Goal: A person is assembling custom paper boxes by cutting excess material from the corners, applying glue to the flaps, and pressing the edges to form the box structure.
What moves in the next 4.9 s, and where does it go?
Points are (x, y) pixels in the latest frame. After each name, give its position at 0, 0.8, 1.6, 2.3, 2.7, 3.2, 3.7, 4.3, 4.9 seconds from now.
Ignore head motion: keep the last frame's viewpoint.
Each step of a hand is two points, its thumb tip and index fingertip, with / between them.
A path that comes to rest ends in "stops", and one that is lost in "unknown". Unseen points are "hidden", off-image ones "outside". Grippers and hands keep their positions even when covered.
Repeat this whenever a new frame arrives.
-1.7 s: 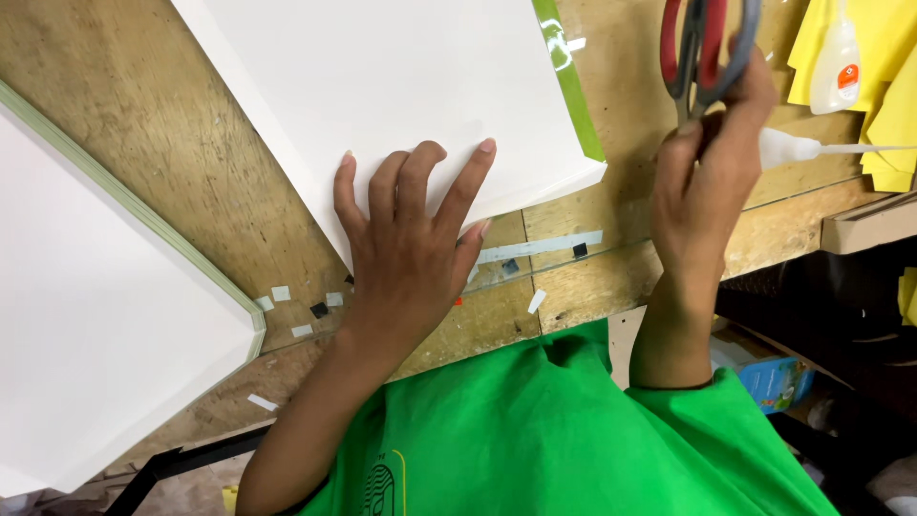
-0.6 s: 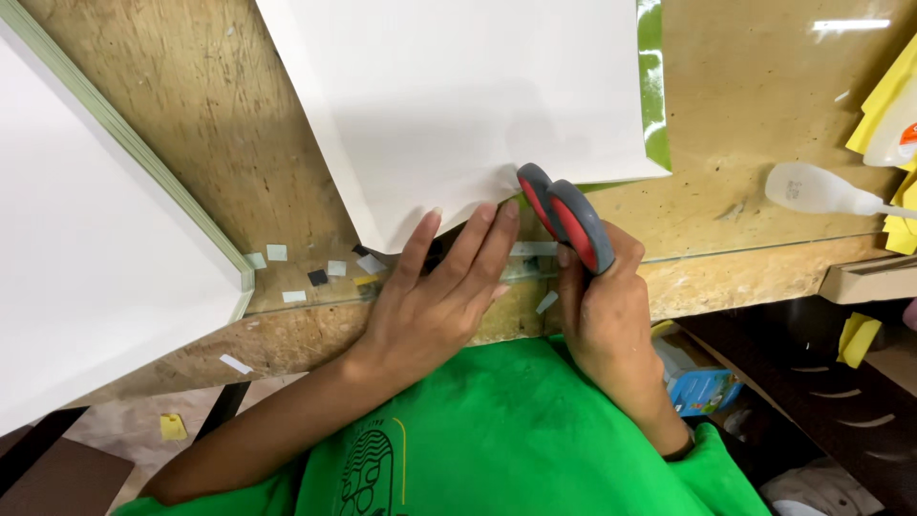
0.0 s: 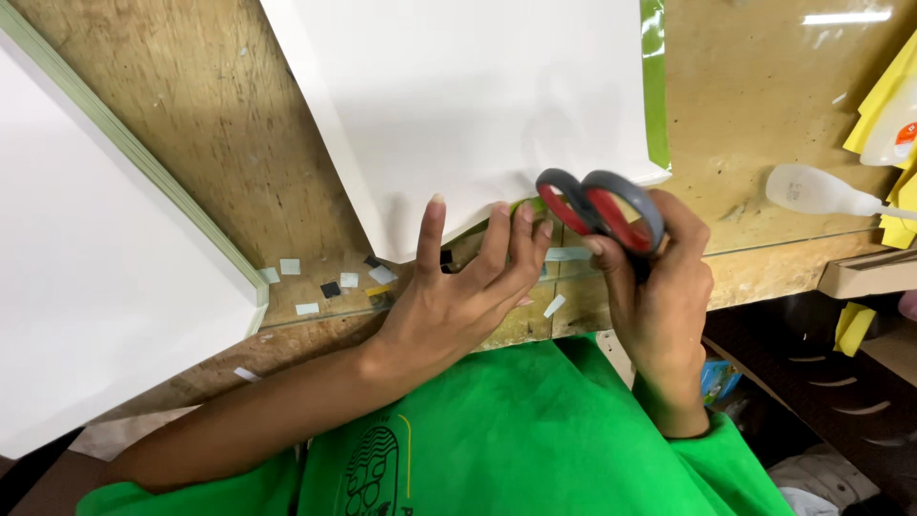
scissors with grey and red handles: (639, 261) (638, 250) (696, 228) (761, 216) (674, 269) (642, 248) (807, 205) (835, 209) (797, 162)
white paper sheet with green folded edges: (466, 86) (438, 75) (429, 68) (421, 59) (434, 62) (447, 80) (419, 45) (430, 1) (389, 45)
left hand: (528, 281)/(548, 220) (526, 291)/(550, 227) (525, 288)/(552, 225) (527, 290)/(549, 224) (525, 292)/(544, 230) (444, 284)/(431, 223) (555, 350)/(593, 284) (639, 109)/outside (620, 96)/outside
right hand: (598, 238)/(654, 200) (591, 224)/(637, 201) (656, 202)/(723, 173) (742, 175)/(806, 176) (628, 245)/(682, 215) (612, 227)/(648, 181) (792, 153)/(872, 145) (790, 149)/outside (746, 121)/(876, 55)

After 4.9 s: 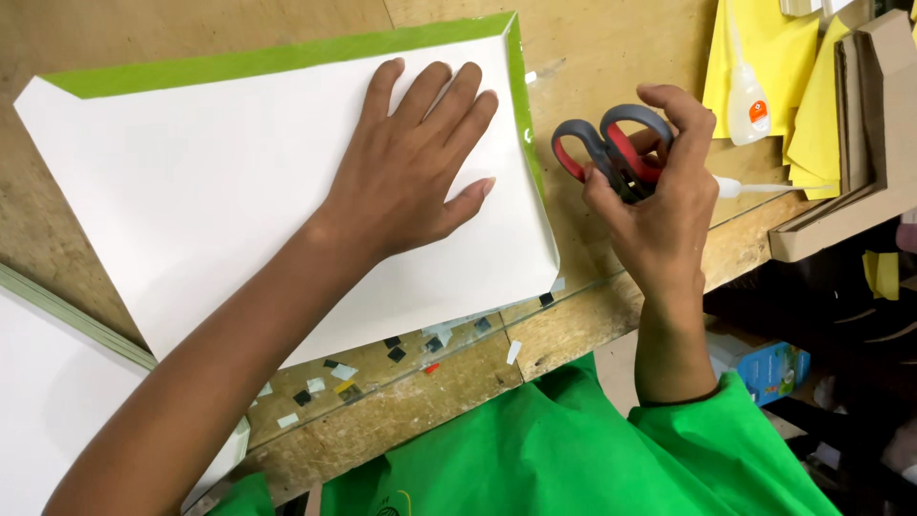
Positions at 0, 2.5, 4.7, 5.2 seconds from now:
scissors with grey and red handles: (639, 186) (623, 277) (592, 106) (597, 85)
white paper sheet with green folded edges: (294, 204) hidden (311, 174) (311, 192)
right hand: (593, 164)/(647, 100) (582, 240)/(614, 248) (537, 49)/(566, 34) (532, 46)/(564, 33)

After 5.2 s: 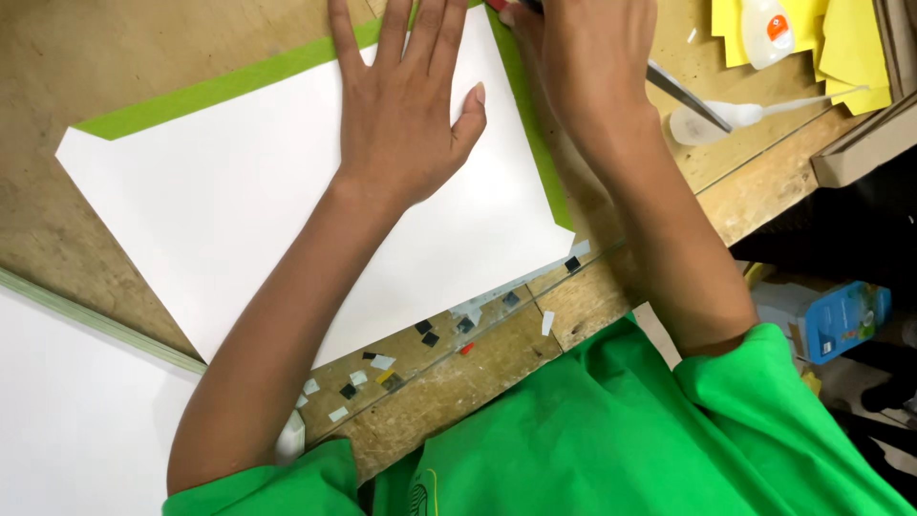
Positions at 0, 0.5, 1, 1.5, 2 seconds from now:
scissors with grey and red handles: (590, 32) (575, 3) outside outside outside
white paper sheet with green folded edges: (322, 193) (347, 190) (349, 195) (340, 185) (326, 179)
left hand: (481, 81)/outside (481, 81)/outside (455, 81)/(423, 6) (356, 61)/(295, 25) (348, 35)/(295, 19)

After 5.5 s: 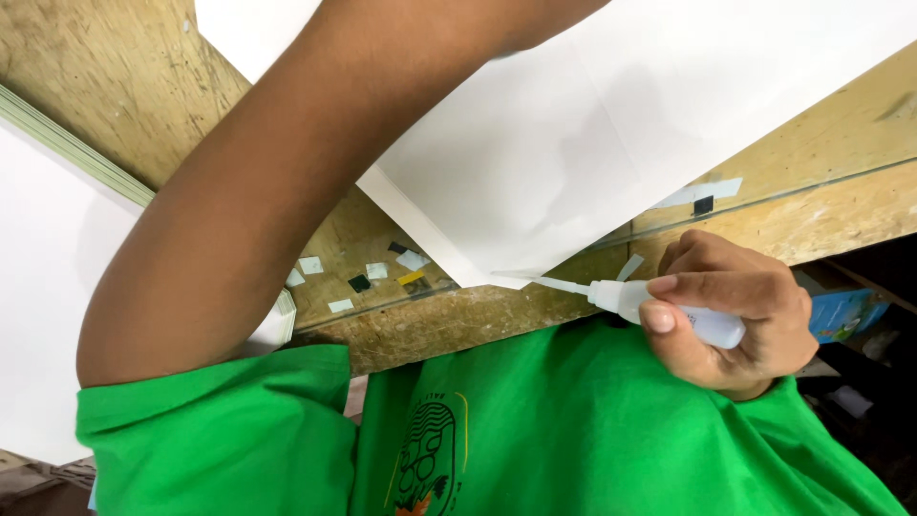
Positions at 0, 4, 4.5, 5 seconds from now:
white paper sheet with green folded edges: (552, 79) hidden hidden outside
translucent glue bottle with long nozzle: (666, 310) (885, 248) (877, 268) outside
right hand: (650, 306)/(682, 283) (915, 218)/outside outside outside

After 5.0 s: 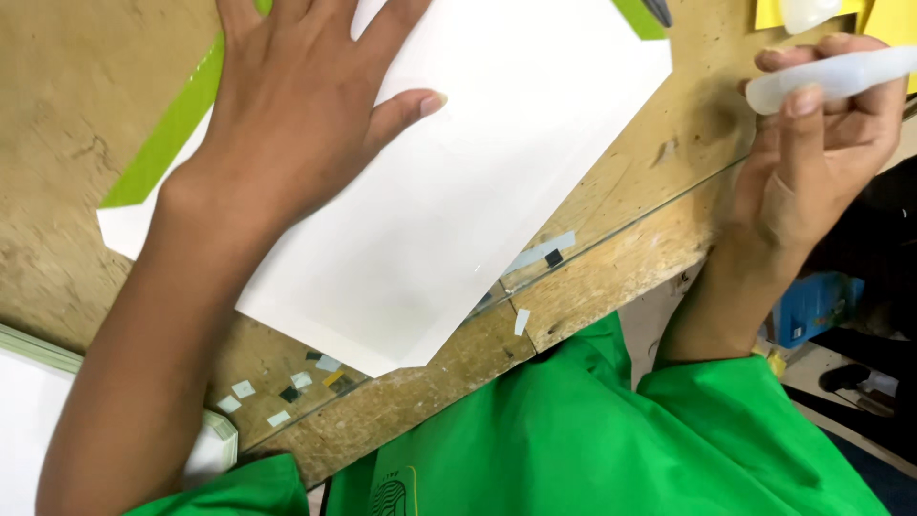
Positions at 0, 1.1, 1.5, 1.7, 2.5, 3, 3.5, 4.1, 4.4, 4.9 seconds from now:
scissors with grey and red handles: (659, 11) (659, 11) (659, 11) (659, 11) (659, 11) (683, 9) (707, 6) (558, 269) stops
white paper sheet with green folded edges: (387, 136) (390, 154) (372, 135) (368, 138) (311, 143) (330, 145) (337, 147) (329, 146) (329, 157) (336, 143)
translucent glue bottle with long nozzle: (824, 80) (784, 73) stops
left hand: (433, 91)/outside (480, 194)/(470, 36) (447, 207)/(481, 40) (444, 208)/(478, 40) (466, 254)/(409, 145) (478, 263)/(414, 174) (462, 238)/(435, 156) (462, 228)/(406, 141) (413, 224)/(404, 168) (489, 285)/(448, 208)
right hand: (801, 88)/(840, 52) (811, 151)/(868, 145) (533, 248)/(536, 238) (518, 246)/(527, 236) (489, 201)/(505, 92) unknown

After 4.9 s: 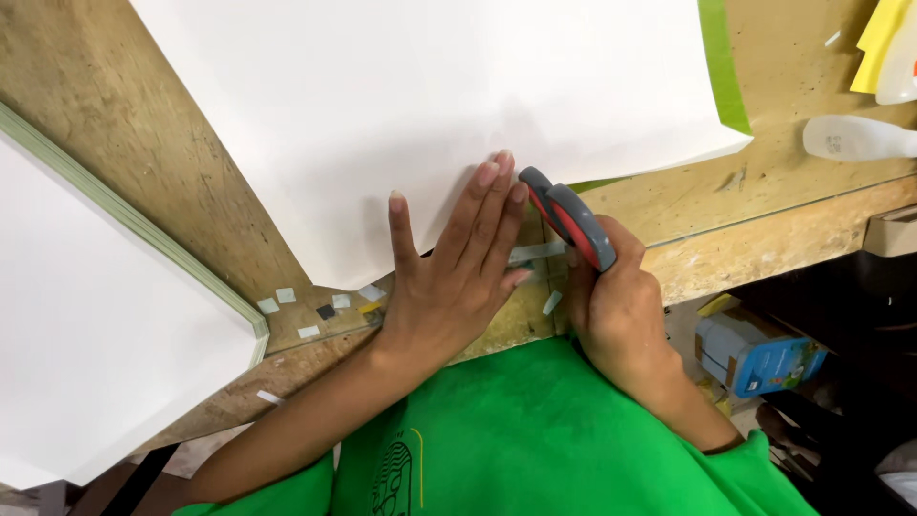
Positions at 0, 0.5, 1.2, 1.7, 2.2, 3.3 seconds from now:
scissors with grey and red handles: (593, 262) (624, 242) (675, 223) (666, 236) (685, 192) (698, 129)
white paper sheet with green folded edges: (430, 86) (428, 85) (413, 89) (415, 99) (441, 81) (485, 39)
left hand: (528, 262)/(522, 178) (532, 272)/(547, 189) (531, 267)/(543, 190) (521, 272)/(548, 202) (500, 167)/(554, 71) (609, 61)/(653, 82)
right hand: (573, 259)/(602, 218) (603, 243)/(626, 199) (657, 217)/(685, 200) (628, 211)/(711, 152) (650, 159)/(718, 135) (653, 94)/(708, 74)

